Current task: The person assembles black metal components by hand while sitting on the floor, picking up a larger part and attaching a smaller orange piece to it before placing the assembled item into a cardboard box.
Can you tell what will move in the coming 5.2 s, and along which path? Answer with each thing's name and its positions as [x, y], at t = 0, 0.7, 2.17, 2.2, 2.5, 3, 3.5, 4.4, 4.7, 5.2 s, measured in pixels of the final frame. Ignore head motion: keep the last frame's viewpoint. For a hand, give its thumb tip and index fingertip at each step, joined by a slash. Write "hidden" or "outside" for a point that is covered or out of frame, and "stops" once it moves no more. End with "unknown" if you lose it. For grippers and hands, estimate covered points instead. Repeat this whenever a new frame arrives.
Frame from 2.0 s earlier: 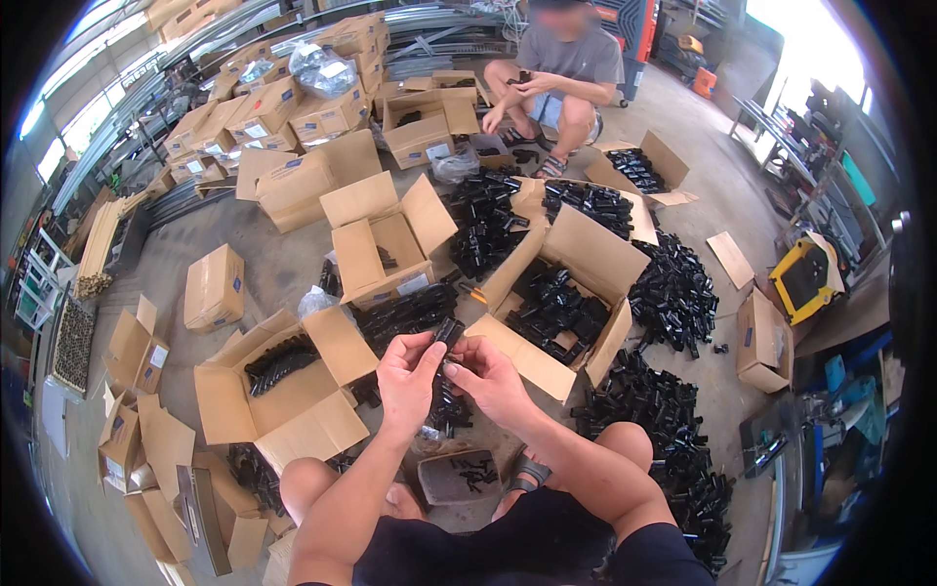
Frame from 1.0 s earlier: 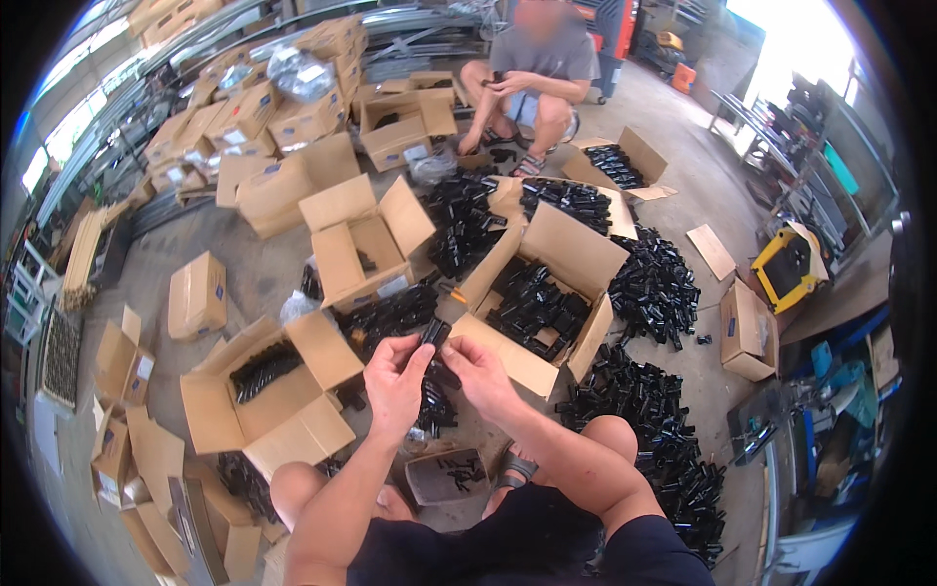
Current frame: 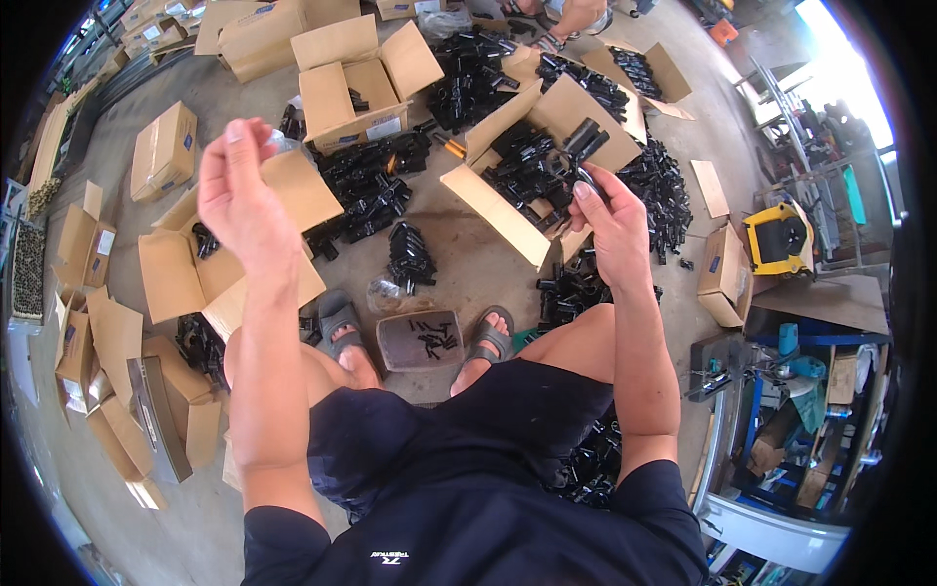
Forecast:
black metal pipe joint: [580, 154] [652, 256] hidden hidden hidden hidden hidden hidden hidden hidden
left hand: [235, 131]/[251, 127] [159, 418]/[152, 381] [335, 259]/[344, 235] [377, 258]/[381, 233] [437, 329]/[424, 320] [434, 370]/[434, 356] [446, 366]/[447, 358] [441, 380]/[447, 363] [444, 372]/[449, 354] [443, 355]/[445, 333]
right hand: [578, 187]/[576, 169] [651, 259]/[651, 244] [596, 199]/[578, 187] [578, 193]/[561, 183] [422, 275]/[420, 283] [396, 333]/[396, 318] [407, 341]/[404, 323] [397, 363]/[408, 338] [404, 352]/[420, 329] [412, 330]/[409, 311]

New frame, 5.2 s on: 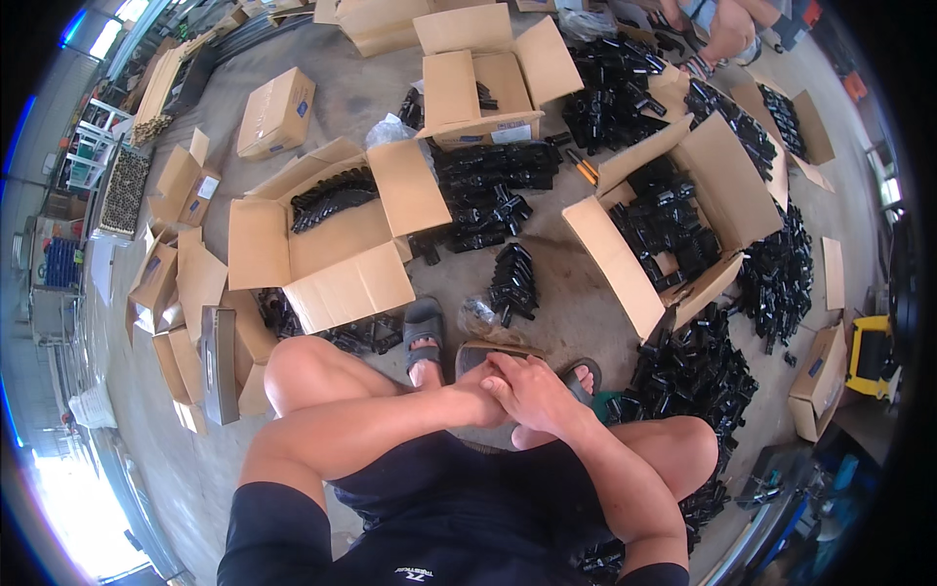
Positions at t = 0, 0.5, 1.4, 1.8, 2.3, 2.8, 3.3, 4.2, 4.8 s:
left hand: [515, 409]/[526, 384] [519, 434]/[513, 426] [514, 426]/[517, 421] [509, 427]/[510, 418] [497, 427]/[501, 404] [434, 461]/[434, 463] [430, 445]/[432, 454] [462, 407]/[465, 402] [481, 511]/[527, 481]
right hand: [489, 381]/[494, 356] [487, 383]/[494, 367] [482, 387]/[492, 377] [478, 383]/[483, 378] [475, 391]/[485, 377] [520, 486]/[531, 468] [520, 477]/[520, 463] [522, 464]/[529, 456] [505, 406]/[506, 395]

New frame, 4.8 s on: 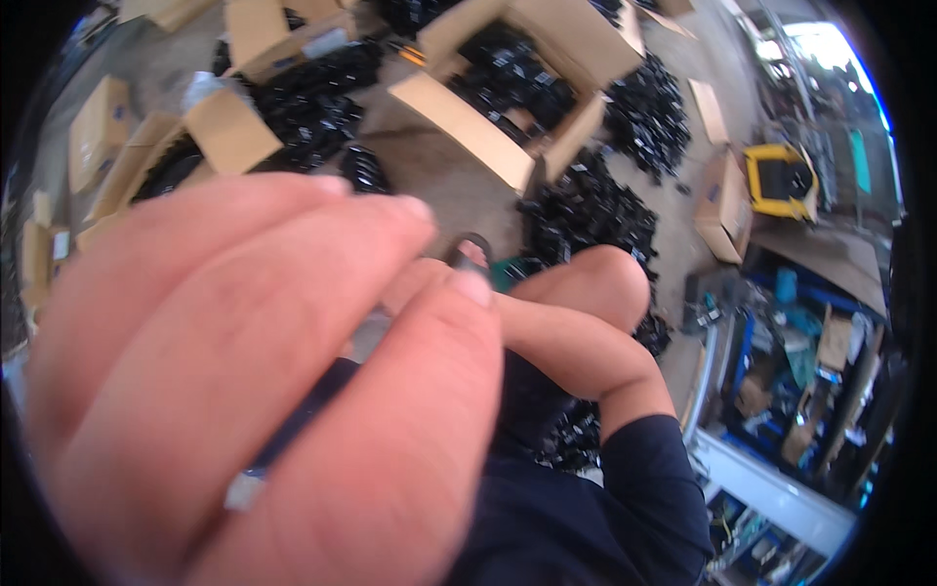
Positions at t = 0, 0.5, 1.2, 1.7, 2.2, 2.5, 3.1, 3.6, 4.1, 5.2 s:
left hand: [372, 417]/[412, 327] [452, 532]/[517, 478] [167, 388]/[160, 368] [259, 142]/[261, 114] unknown
right hand: [403, 308]/[399, 297] [393, 323]/[390, 314] [394, 344]/[389, 326] [320, 103]/[312, 80] [733, 103]/[753, 83] [376, 186]/[382, 132] [372, 186]/[362, 156] [505, 63]/[527, 38] [345, 304]/[295, 228] [351, 322]/[306, 237]

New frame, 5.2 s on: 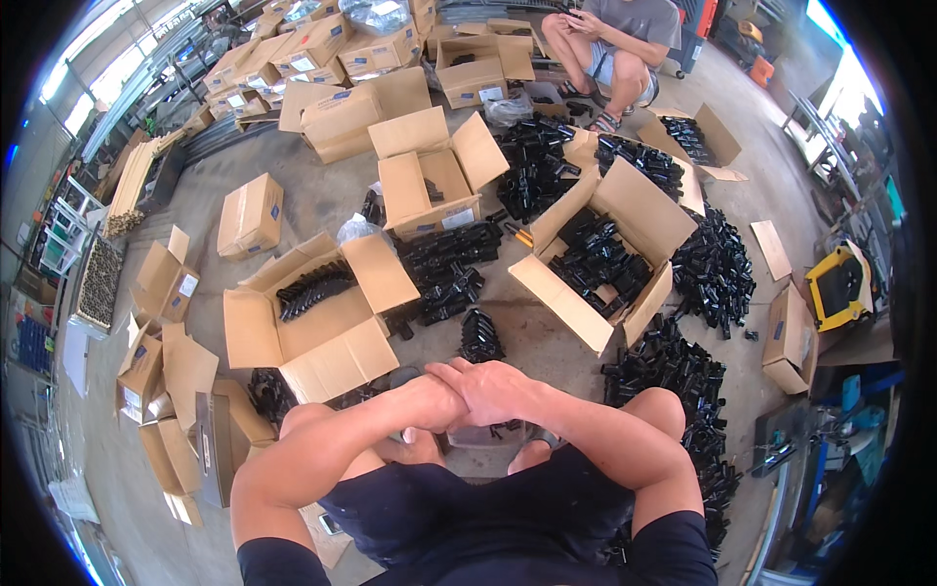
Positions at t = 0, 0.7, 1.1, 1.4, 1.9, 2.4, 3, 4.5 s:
left hand: [448, 422]/[458, 412] [447, 422]/[448, 415] [448, 421]/[451, 412] [447, 421]/[452, 412] [448, 423]/[448, 415] [445, 421]/[450, 415] [454, 403]/[459, 386] [293, 325]/[285, 309]

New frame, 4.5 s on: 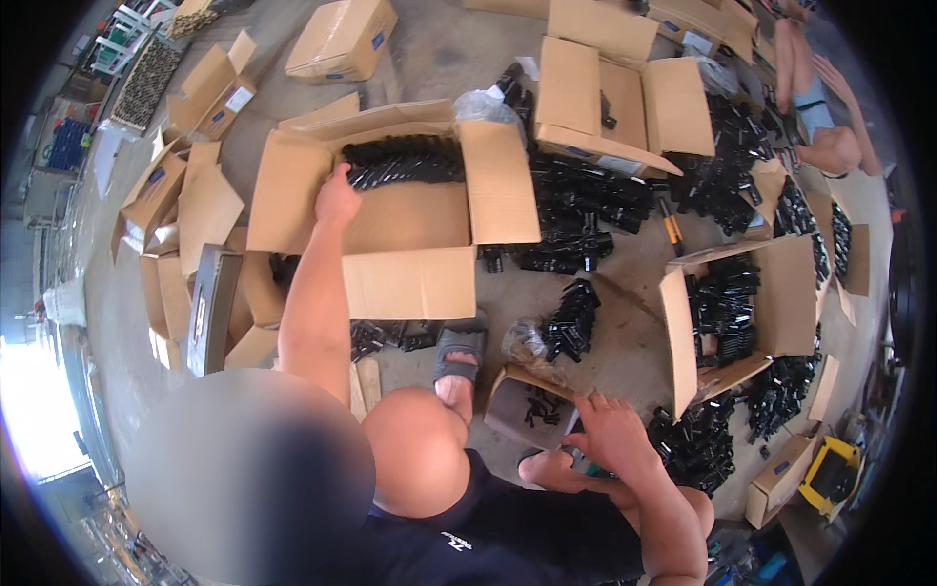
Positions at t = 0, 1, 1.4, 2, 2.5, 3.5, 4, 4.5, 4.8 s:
black metal pipe joint: [353, 174] [352, 167] [299, 161] [642, 372] [659, 411] [594, 308] [624, 391] [628, 423] [634, 419]
left hand: [354, 191]/[350, 166] [351, 165]/[346, 171] [291, 180]/[293, 176] [546, 385]/[565, 389] [641, 440]/[657, 378] [598, 321]/[606, 321] [620, 383]/[628, 359] [616, 434]/[629, 393] [618, 434]/[635, 395]
right hand: [571, 440]/[586, 403] [547, 445]/[564, 416] [547, 437]/[561, 404] [599, 469]/[606, 429] [678, 405]/[657, 414] [613, 327]/[617, 318] [630, 430]/[634, 416] [642, 433]/[651, 395] [642, 431]/[649, 391]

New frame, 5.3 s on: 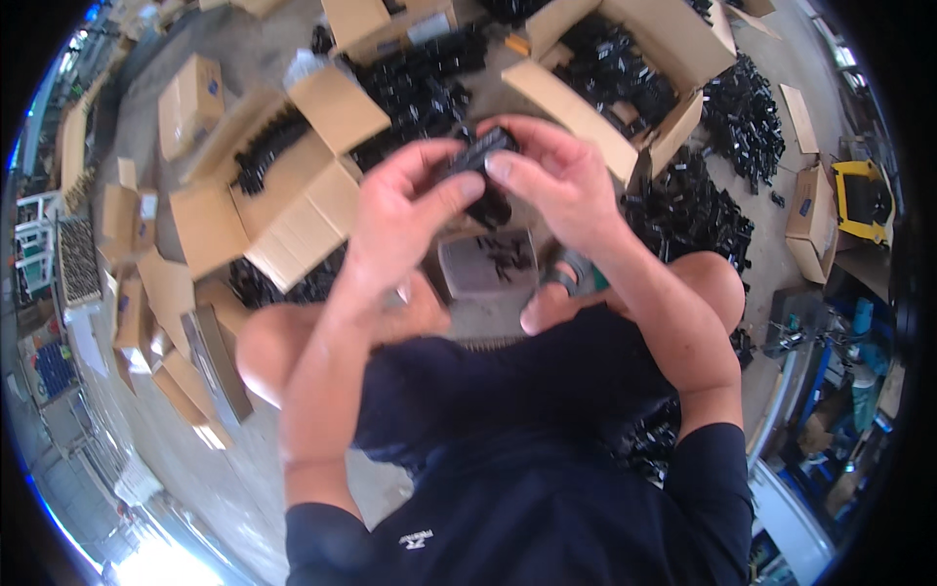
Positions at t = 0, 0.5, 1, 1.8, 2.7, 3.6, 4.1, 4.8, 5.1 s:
black metal pipe joint: [480, 167] [394, 135] [321, 119] [401, 142] [454, 152] [460, 152] [458, 144] [348, 138] [362, 131]
left hand: [477, 184]/[474, 149] [409, 154]/[395, 128] [333, 143]/[297, 116] [409, 154]/[380, 125] [461, 167]/[440, 133] [463, 171]/[449, 135] [455, 167]/[436, 132] [323, 140]/[320, 130] [340, 132]/[337, 127]
right hand: [496, 166]/[484, 133] [475, 165]/[473, 168] [456, 214]/[460, 214] [469, 258]/[471, 251] [477, 156]/[460, 140] [489, 145]/[474, 115] [483, 134]/[472, 110] [445, 199]/[446, 198] [441, 207]/[435, 197]

